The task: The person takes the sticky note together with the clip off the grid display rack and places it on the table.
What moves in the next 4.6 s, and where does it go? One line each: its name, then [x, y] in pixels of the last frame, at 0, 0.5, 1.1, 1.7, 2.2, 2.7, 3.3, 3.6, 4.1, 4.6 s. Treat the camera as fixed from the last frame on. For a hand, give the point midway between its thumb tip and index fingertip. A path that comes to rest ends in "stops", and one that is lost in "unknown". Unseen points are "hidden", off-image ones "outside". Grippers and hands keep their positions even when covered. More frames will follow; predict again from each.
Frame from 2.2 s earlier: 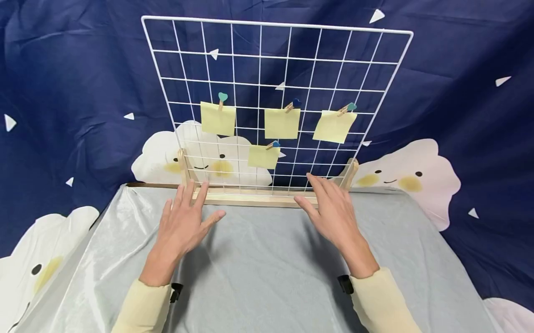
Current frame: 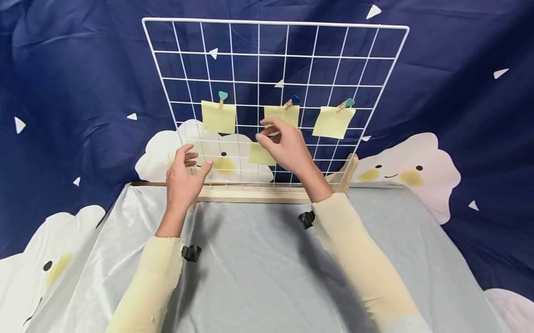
wooden clip with teal heart: [222, 99] [222, 99] [222, 99] [222, 99] [220, 98] [222, 102] hidden hidden hidden [230, 107]
left hand: [208, 152] [205, 139] [208, 128] [215, 128] [212, 130] [212, 128] [213, 129] [213, 129] [212, 132] [210, 133]
right hand: [265, 129] [248, 107] [233, 97] [227, 96] [226, 95] [226, 96] [227, 98] [227, 99] [231, 95] [237, 97]

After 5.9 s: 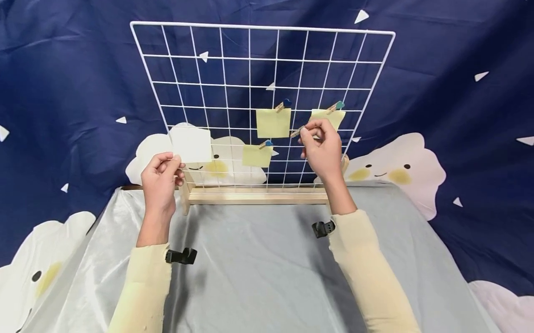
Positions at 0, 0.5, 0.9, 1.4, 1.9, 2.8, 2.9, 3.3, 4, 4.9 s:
yellow sticky note: [192, 145] [182, 164] [169, 172] [159, 189] [163, 201] [164, 214] [164, 215] [166, 218] [166, 220] [165, 223]
wooden clip with teal heart: [297, 132] [327, 151] [345, 164] [359, 181] [360, 194] [361, 206] [361, 207] [361, 211] stops
left hand: [184, 157] [176, 175] [163, 185] [153, 202] [155, 212] [157, 225] [157, 225] [158, 228] [158, 231] [157, 220]
right hand: [309, 130] [339, 148] [353, 160] [367, 178] [369, 190] [373, 202] [373, 203] [373, 206] [374, 215] [373, 196]

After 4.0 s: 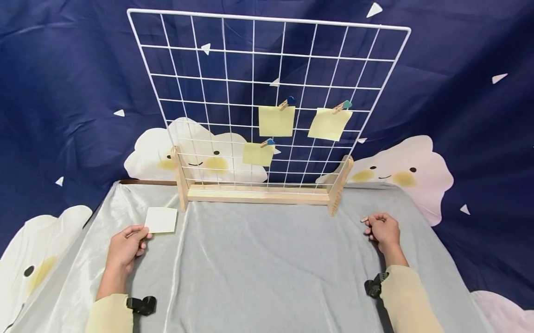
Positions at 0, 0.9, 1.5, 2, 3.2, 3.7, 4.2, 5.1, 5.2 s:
left hand: [156, 228] [155, 217] [162, 209] [181, 198] [229, 156] [240, 147] [248, 143] [261, 137] [262, 136]
right hand: [376, 218] [377, 199] [364, 185] [352, 173] [336, 137] [329, 127] [322, 118] [311, 107] [309, 106]

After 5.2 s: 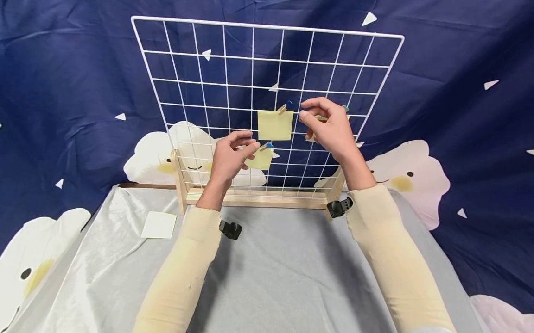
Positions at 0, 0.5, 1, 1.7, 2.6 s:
right hand: [307, 110] [299, 104] [293, 105] [292, 104] [297, 100]

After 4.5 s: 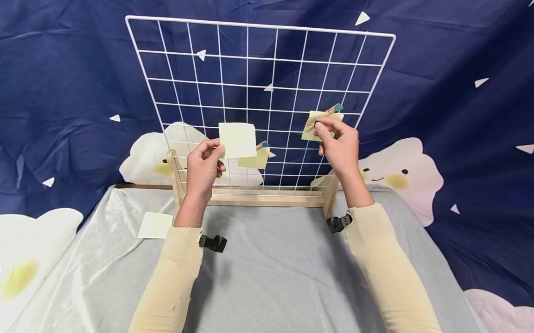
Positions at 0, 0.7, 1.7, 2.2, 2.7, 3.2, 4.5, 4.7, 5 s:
yellow sticky note: [238, 140] [224, 150] [213, 171] [209, 181] [205, 187] [204, 197] [200, 215] stops
wooden clip with dark blue heart: [313, 126] [325, 139] [341, 157] [349, 170] [349, 175] [352, 183] [360, 197] [362, 199] [364, 203]
left hand: [230, 146] [216, 156] [205, 178] [202, 187] [199, 192] [198, 202] [193, 218] stops
right hand: [321, 123] [334, 136] [349, 154] [358, 167] [359, 172] [360, 179] [368, 196] [371, 198] [373, 201]

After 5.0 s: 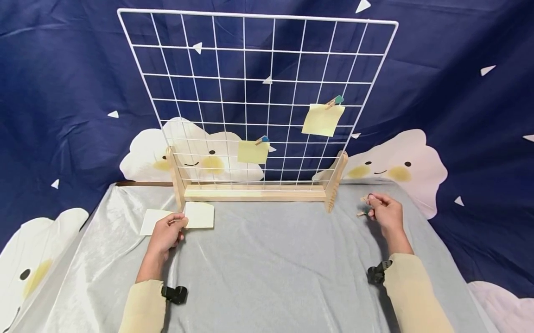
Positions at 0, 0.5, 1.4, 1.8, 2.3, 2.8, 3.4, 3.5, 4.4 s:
wooden clip with dark blue heart: [366, 198] [369, 206] stops
left hand: [193, 218] [193, 220] [190, 223] [189, 222] [189, 215] [199, 205] [213, 198] [215, 196] [235, 183]
right hand: [375, 195] [376, 203] [376, 208] [380, 207] [382, 201] [378, 186] [377, 172] [377, 170] [372, 151]

